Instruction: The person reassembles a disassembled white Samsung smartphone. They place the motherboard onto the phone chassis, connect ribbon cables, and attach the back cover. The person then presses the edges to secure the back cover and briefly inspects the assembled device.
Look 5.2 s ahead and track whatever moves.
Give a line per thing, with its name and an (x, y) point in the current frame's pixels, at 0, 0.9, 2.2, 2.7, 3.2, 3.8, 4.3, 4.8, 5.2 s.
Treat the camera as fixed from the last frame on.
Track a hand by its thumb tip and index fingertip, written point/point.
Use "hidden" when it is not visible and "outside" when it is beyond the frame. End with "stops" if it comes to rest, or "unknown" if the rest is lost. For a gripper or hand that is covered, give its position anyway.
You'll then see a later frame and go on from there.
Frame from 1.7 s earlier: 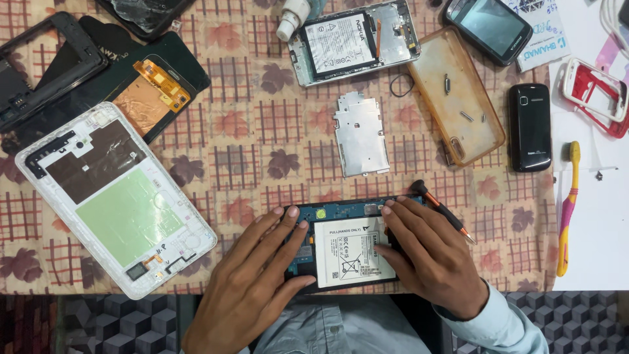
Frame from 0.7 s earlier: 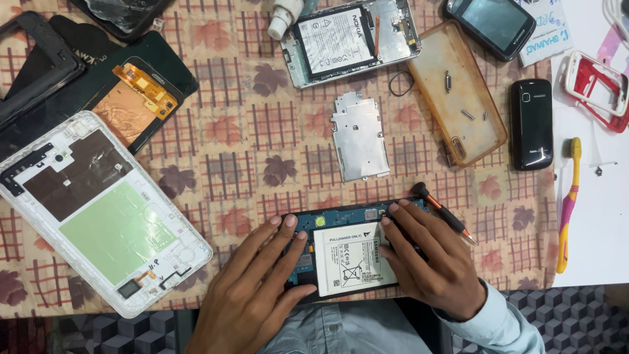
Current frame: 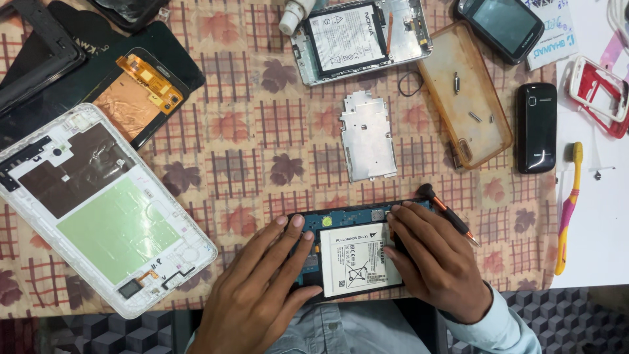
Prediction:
white Samsung back cover: (101, 209) (101, 209) (101, 209) (101, 209) (21, 210) (137, 304) (159, 270) (160, 258) (257, 235)
black and orange screwdriver: (448, 213) (448, 213) (448, 213) (448, 213) (448, 213) (448, 213) (467, 211) (536, 155) (551, 170)
left hand: (316, 297)/(305, 241) (316, 295)/(305, 238) (296, 293)/(280, 247) (219, 270)/(176, 242) (111, 279)/(105, 272) outside outside outside/(7, 351) (101, 345)/(119, 318)
right hand: (388, 247)/(394, 218) (387, 250)/(393, 215) (390, 277)/(391, 233) (406, 295)/(418, 252) (410, 285)/(424, 259) (441, 256)/(464, 241) (478, 223)/(488, 206) (541, 175)/(554, 164) (473, 290)/(487, 245)

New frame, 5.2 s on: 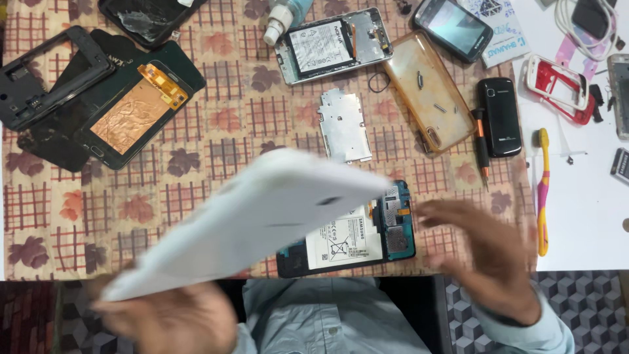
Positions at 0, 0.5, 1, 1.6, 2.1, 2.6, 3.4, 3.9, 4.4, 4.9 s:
white Samsung back cover: (251, 224) (367, 204) (337, 235) (342, 236) (345, 234) (344, 235) (343, 234) (347, 212) (357, 172) (352, 171)
left hand: (121, 300)/(136, 284) (243, 248)/(252, 244) (245, 223)/(257, 224) (298, 237)/(280, 194) (298, 294)/(284, 204) (301, 294)/(287, 208) (280, 280)/(287, 201) (281, 261)/(290, 202) (304, 190)/(310, 171) (304, 198)/(306, 178)
right hand: (432, 254)/(435, 212) (457, 240)/(504, 162) (391, 270)/(385, 206) (399, 275)/(378, 198) (405, 274)/(382, 197) (397, 272)/(382, 198) (396, 273)/(382, 202) (391, 243)/(383, 203) (399, 190)/(399, 166) (401, 172)/(406, 163)

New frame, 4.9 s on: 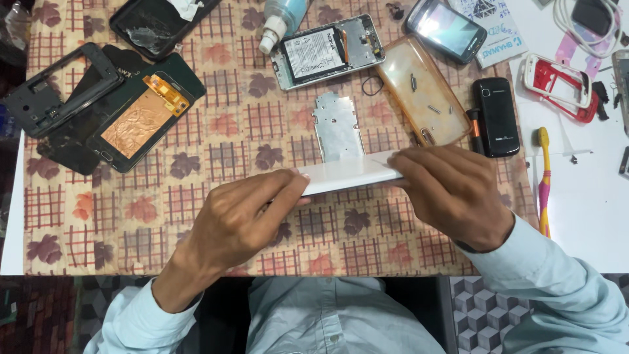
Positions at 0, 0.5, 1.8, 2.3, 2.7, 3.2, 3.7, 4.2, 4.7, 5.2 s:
white Samsung back cover: (346, 173) (332, 207) (313, 216) (316, 215) (317, 216) (322, 214) (318, 214) (332, 215) (305, 210) (325, 210)
left hand: (301, 200)/(302, 180) (297, 228)/(300, 211) (316, 265)/(315, 241) (313, 257)/(313, 242) (319, 263)/(319, 246) (326, 262)/(320, 243) (352, 277)/(338, 245) (344, 233)/(344, 215) (338, 226)/(335, 213) (285, 222)/(294, 208)
right hand: (397, 174)/(400, 165) (396, 205)/(389, 196) (366, 229)/(352, 223) (366, 227)/(358, 222) (327, 269)/(347, 226) (360, 243)/(359, 217) (333, 246)/(339, 217) (372, 270)/(380, 222) (381, 236)/(386, 210) (406, 219)/(399, 208)

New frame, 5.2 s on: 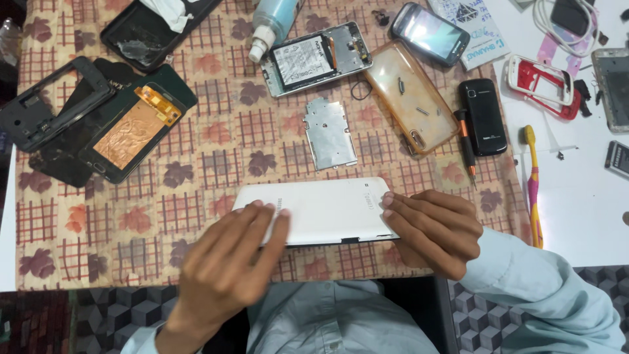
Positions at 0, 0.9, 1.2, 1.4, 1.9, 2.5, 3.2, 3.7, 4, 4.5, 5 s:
white Samsung back cover: (316, 211) (322, 200) (323, 200) (327, 200) (328, 197) (332, 200) (334, 212) (334, 215) stops
left hand: (277, 225)/(286, 211) (295, 263)/(295, 236) (299, 261)/(301, 207) (298, 260)/(302, 187) (313, 243)/(302, 170) (316, 246)/(304, 172) (307, 274)/(311, 186) (302, 270)/(310, 197) (302, 272)/(320, 186) (304, 273)/(321, 185) (304, 271)/(310, 197)
right hand: (398, 216)/(391, 206) (388, 230)/(390, 201) (384, 229)/(384, 198) (386, 233)/(368, 183) (390, 225)/(362, 171) (387, 227)/(357, 168) (388, 249)/(363, 180) (387, 249)/(360, 186) (386, 252)/(353, 183) (386, 253)/(352, 182) (422, 201)/(423, 149)

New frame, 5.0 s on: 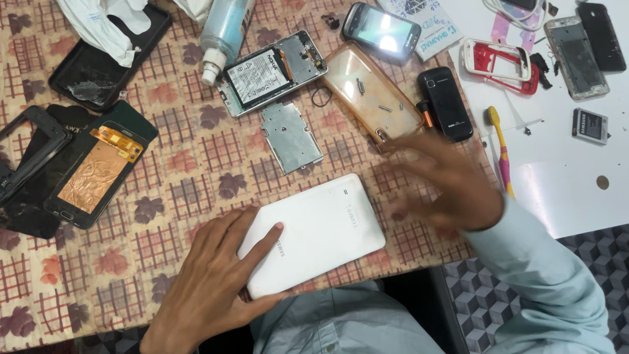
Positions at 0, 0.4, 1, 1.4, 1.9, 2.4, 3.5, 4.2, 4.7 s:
black touchscreen phone: (381, 32) (380, 35) (388, 33) (417, 100) (400, 167) (419, 63) (402, 33) stops
right hand: (391, 211)/(383, 161) (403, 71)/(405, 34) (398, 41)/(403, 22) (438, 108)/(434, 111) (425, 154)/(430, 163) (433, 74)/(442, 63) (314, 88)/(273, 67) (293, 75)/(279, 63) (322, 213)/(298, 182)

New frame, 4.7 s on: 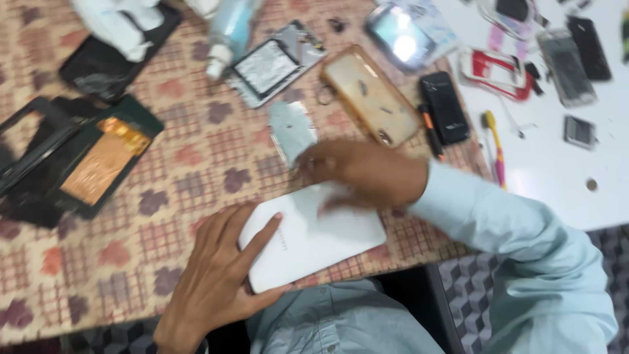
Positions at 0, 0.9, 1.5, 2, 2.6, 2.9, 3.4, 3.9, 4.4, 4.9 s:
white Samsung back cover: (311, 236) (313, 232) (294, 249) (286, 253) (306, 209) (317, 214) (310, 202) (308, 203) (306, 182) (286, 185)
left hand: (282, 290)/(276, 217) (283, 289)/(271, 211) (233, 250)/(255, 229) (204, 265)/(199, 236) (221, 240)/(217, 224) (217, 244)/(230, 220) (225, 232)/(230, 208) (224, 242)/(223, 213) (219, 220)/(213, 206) (211, 224)/(201, 204)
right hand: (324, 208)/(302, 176) (341, 267)/(288, 211) (353, 279)/(295, 214) (359, 209)/(354, 189) (364, 189)/(355, 171) (375, 200)/(353, 185) (375, 189)/(349, 172) (373, 189)/(350, 171) (363, 164)/(351, 155) (362, 159)/(357, 156)

